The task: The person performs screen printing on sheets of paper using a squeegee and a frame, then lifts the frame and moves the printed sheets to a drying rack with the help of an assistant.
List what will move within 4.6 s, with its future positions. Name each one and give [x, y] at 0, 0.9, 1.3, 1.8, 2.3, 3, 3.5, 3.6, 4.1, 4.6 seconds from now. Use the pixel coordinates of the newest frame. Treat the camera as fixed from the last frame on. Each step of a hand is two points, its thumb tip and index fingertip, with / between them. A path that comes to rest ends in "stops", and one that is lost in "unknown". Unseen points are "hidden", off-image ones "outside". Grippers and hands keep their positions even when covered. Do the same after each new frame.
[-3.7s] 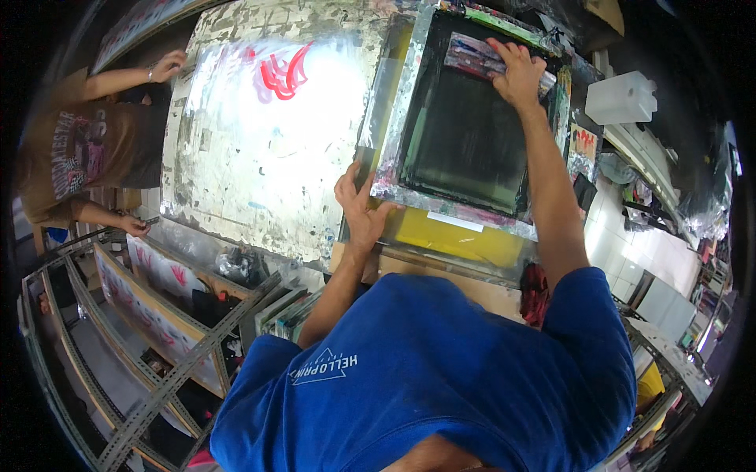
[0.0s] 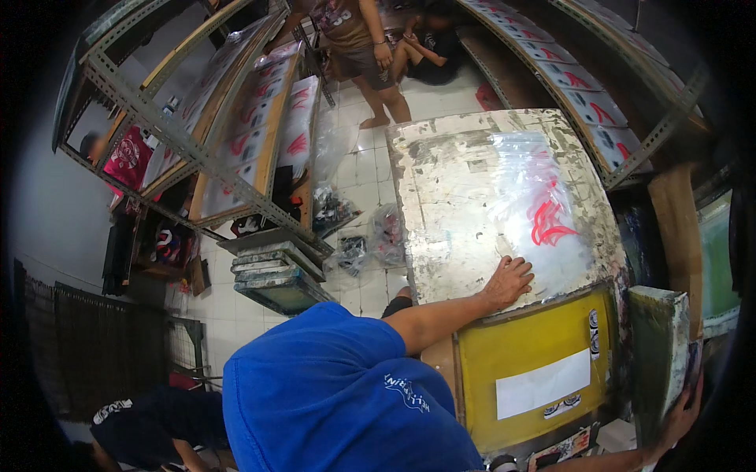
ink-stained screen printing frame: [659, 360] [662, 346] [664, 339] [660, 379] [655, 379] [652, 377] [652, 387] [650, 393] [654, 380] [660, 372]
ink-stained squeegee: [693, 372] [692, 360] [691, 354] hidden hidden hidden [678, 371] [677, 376] [677, 367] [678, 368]
clear plastic sheet with red print: [537, 230] [537, 230] [537, 243] [530, 337] [555, 340] [552, 337] [549, 322] [553, 325] [554, 324] [551, 337]
left hand: [527, 290]/[531, 275] [528, 289]/[527, 286] [521, 279]/[523, 276] [514, 362]/[530, 349] [539, 368]/[557, 357] [540, 366]/[558, 356] [543, 356]/[557, 341] [545, 356]/[560, 341] [545, 356]/[560, 341] [546, 370]/[562, 356]

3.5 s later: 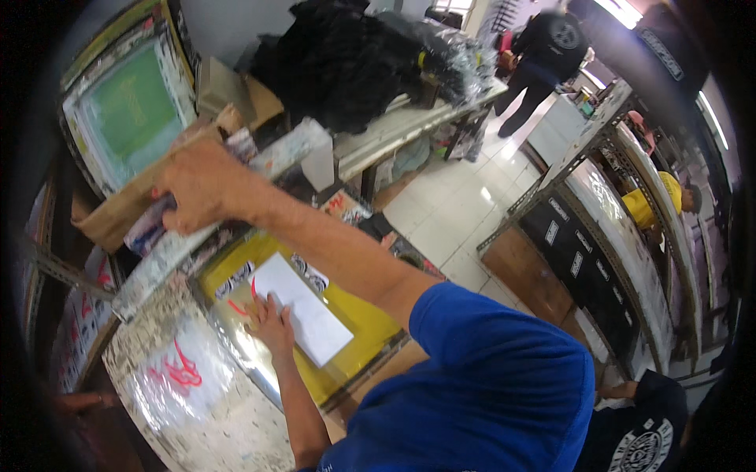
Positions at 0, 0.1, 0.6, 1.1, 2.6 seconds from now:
ink-stained screen printing frame: [219, 222] [225, 219] [213, 221] [198, 230] [277, 285]
ink-stained squeegee: [189, 195] [192, 194] [188, 198] [183, 203] [314, 317]
clear plastic sheet with red print: [257, 316] [258, 310] [257, 311] [268, 307] [241, 339]
left hand: [287, 307]/[269, 297] [286, 305]/[268, 295] [285, 307]/[267, 296] [295, 298]/[276, 288] [307, 371]/[274, 373]
right hand: [175, 221]/[165, 196] [178, 222]/[168, 197] [177, 224]/[167, 197] [184, 198]/[178, 174] [322, 321]/[290, 312]

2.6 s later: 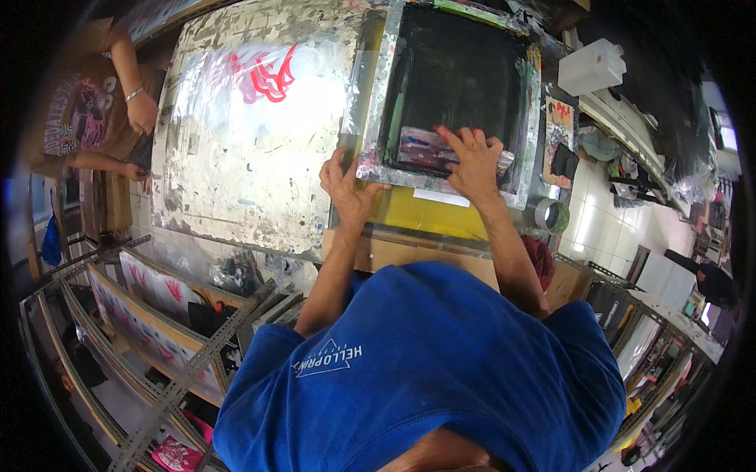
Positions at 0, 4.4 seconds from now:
ink-stained screen printing frame: [455, 97] [558, 27]
left hand: [389, 184]/[360, 156] [442, 138]/[440, 109]
right hand: [452, 163]/[441, 127] outside

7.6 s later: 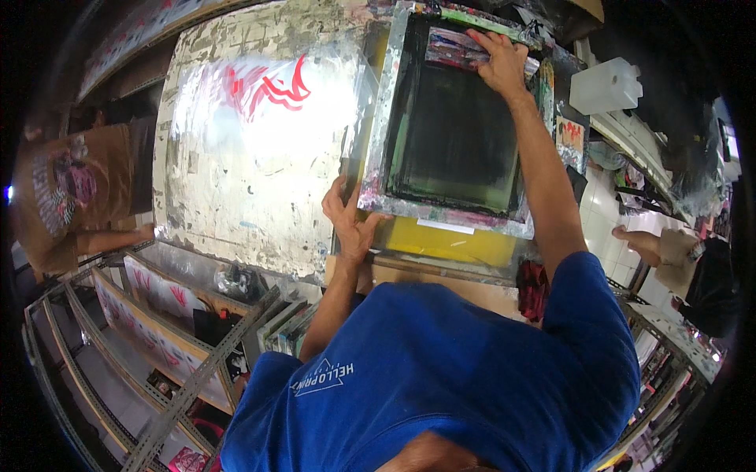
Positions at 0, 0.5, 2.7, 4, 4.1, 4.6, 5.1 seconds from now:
ink-stained screen printing frame: [458, 124] [460, 124] hidden [541, 53] [540, 53] [568, 65] [562, 65]
clear plastic sheet with red print: [281, 97] [281, 97] [293, 95] [415, 121] [411, 121] [414, 119] [419, 120]
left hand: [390, 213]/[362, 182] [380, 212]/[356, 184] [358, 96]/[343, 85] [459, 165]/[465, 142] [458, 162]/[463, 137] [461, 162]/[465, 135] [466, 143]/[460, 103]
right hand: [475, 59]/[466, 30] [492, 53]/[492, 26] unknown

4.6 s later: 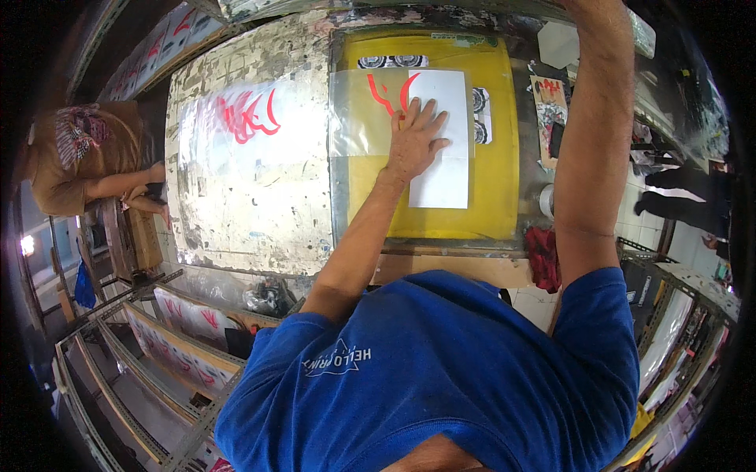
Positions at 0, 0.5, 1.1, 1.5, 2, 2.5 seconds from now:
ink-stained screen printing frame: [472, 6] [475, 10] [436, 102] [436, 101] [432, 99] [439, 83]
ink-stained squeegee: hidden hidden [448, 159] [447, 79] [443, 14] [449, 113]
clear plastic sheet with red print: [396, 112] [396, 110] [341, 114] [341, 114] [341, 114] hidden
left hand: [447, 143]/[444, 116] [441, 122]/[424, 84] [375, 194]/[351, 174] [380, 199]/[352, 181] [375, 201]/[350, 180] [332, 161]/[313, 151]
right hand: outside outside [444, 165]/[427, 133] [448, 91]/[428, 58] [440, 16]/outside [472, 119]/[441, 76]

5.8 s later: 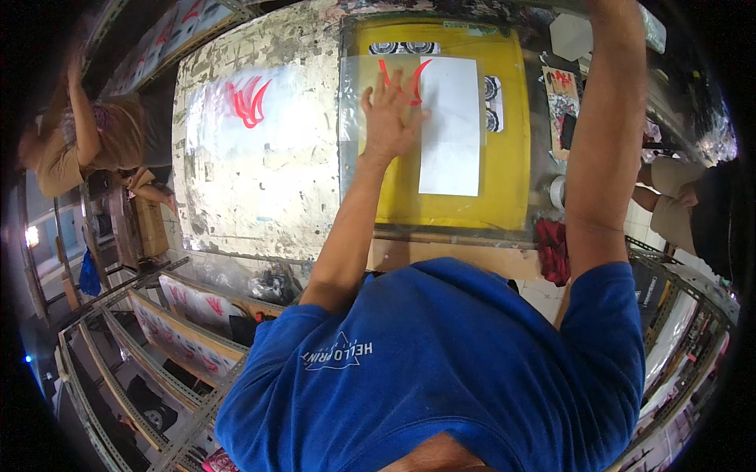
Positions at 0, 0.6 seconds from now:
clear plastic sheet with red print: [404, 100] [351, 98]
left hand: [424, 108]/[406, 76] [390, 182]/[362, 157]
right hand: outside [453, 147]/[439, 114]

